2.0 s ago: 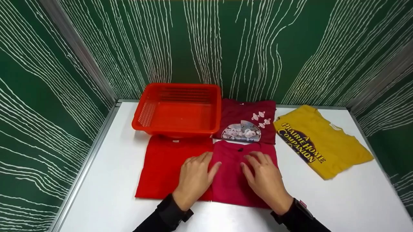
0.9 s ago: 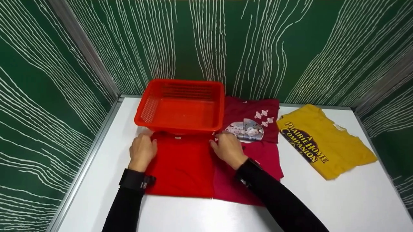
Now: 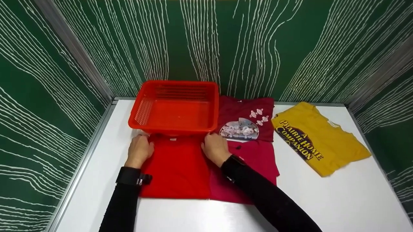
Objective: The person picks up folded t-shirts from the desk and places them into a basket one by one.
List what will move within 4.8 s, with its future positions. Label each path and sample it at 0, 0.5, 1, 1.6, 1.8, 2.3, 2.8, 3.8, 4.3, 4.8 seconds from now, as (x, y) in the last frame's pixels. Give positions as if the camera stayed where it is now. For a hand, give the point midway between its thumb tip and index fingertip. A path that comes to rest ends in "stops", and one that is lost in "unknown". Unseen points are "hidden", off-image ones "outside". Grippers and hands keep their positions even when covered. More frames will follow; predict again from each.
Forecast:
bright red folded t-shirt: (177, 166) (176, 166) (175, 166) (174, 165) (174, 164) (173, 154) (166, 130) (166, 111) (169, 116) (170, 117)
left hand: (159, 141) (160, 140) (158, 138) (155, 136) (154, 133) (147, 128) (136, 109) (149, 83) (157, 92) (158, 100)
right hand: (214, 141) (213, 143) (211, 141) (210, 143) (213, 143) (212, 133) (209, 116) (207, 92) (209, 104) (209, 104)

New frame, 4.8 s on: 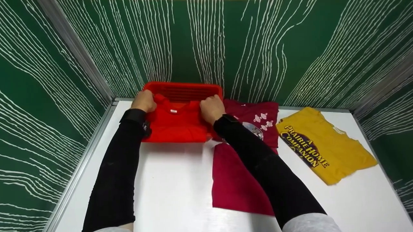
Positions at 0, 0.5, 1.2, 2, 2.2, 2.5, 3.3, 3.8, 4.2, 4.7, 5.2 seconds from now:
bright red folded t-shirt: (176, 122) (178, 121) (178, 116) (183, 113) stops
left hand: (160, 102) (162, 102) (162, 96) (178, 99) (189, 100) (212, 113) (234, 160) (230, 157) (226, 149) (230, 151) (233, 149)
right hand: (213, 108) (215, 107) (216, 104) (213, 105) (211, 103) (222, 106) (272, 158) (272, 154) (277, 150) (276, 152) (278, 148)

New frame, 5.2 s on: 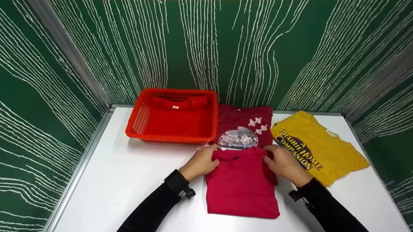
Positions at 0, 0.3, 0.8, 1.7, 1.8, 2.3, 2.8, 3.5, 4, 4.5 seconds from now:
plain magenta folded t-shirt: (241, 182) (242, 181) (240, 167) (209, 140) (203, 137) (177, 127) (168, 121) (169, 120) (173, 117) (176, 116)
left hand: (228, 154) (227, 155) (224, 147) (185, 121) (179, 118) (151, 105) (146, 91) (155, 91) (159, 95) (161, 94)
right hand: (272, 151) (274, 151) (280, 141) (253, 118) (247, 115) (218, 105) (205, 93) (205, 95) (207, 99) (210, 100)

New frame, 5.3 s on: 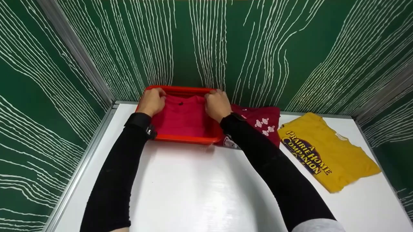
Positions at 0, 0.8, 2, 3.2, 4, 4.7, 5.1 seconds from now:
plain magenta folded t-shirt: (182, 117) (185, 116) (194, 122) stops
maroon t-shirt with floral print: (256, 122) (256, 122) (252, 128) (250, 146) (250, 154) (248, 175) (245, 185)
left hand: (173, 95) (187, 127) (247, 147) (241, 164) (238, 154) (234, 172) (227, 176)
right hand: (215, 100) (202, 129) (269, 138) (270, 161) (273, 153) (275, 174) (273, 182)

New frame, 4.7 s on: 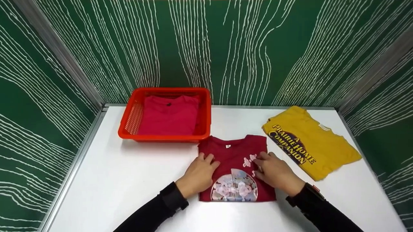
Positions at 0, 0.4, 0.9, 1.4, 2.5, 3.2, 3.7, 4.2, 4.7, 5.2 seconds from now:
maroon t-shirt with floral print: (235, 168) (231, 177) (232, 177) (231, 176) (214, 151) (172, 131) (163, 122) (163, 116) (168, 114) (171, 114)
left hand: (223, 166) (216, 170) (210, 151) (213, 152) (190, 132) (139, 107) (133, 91) (142, 84) (147, 88) (150, 89)
right hand: (262, 166) (260, 174) (265, 146) (261, 150) (256, 133) (216, 114) (205, 97) (203, 91) (205, 95) (207, 94)

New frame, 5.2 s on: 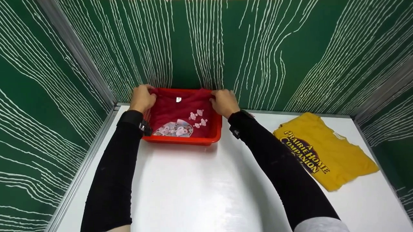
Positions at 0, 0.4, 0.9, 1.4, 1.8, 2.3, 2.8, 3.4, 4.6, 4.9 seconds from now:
yellow printed t-shirt: (322, 151) (322, 151) (322, 151) (322, 151) (322, 151) (322, 151) (322, 148) (300, 145) (258, 151) (254, 159)
left hand: (162, 90) (167, 92) (178, 107) (179, 129) (190, 126) (231, 149) (236, 167) (245, 163) (245, 153) (240, 158)
right hand: (219, 97) (221, 98) (217, 107) (201, 134) (203, 133) (246, 134) (318, 147) (306, 155) (273, 158) (269, 165)

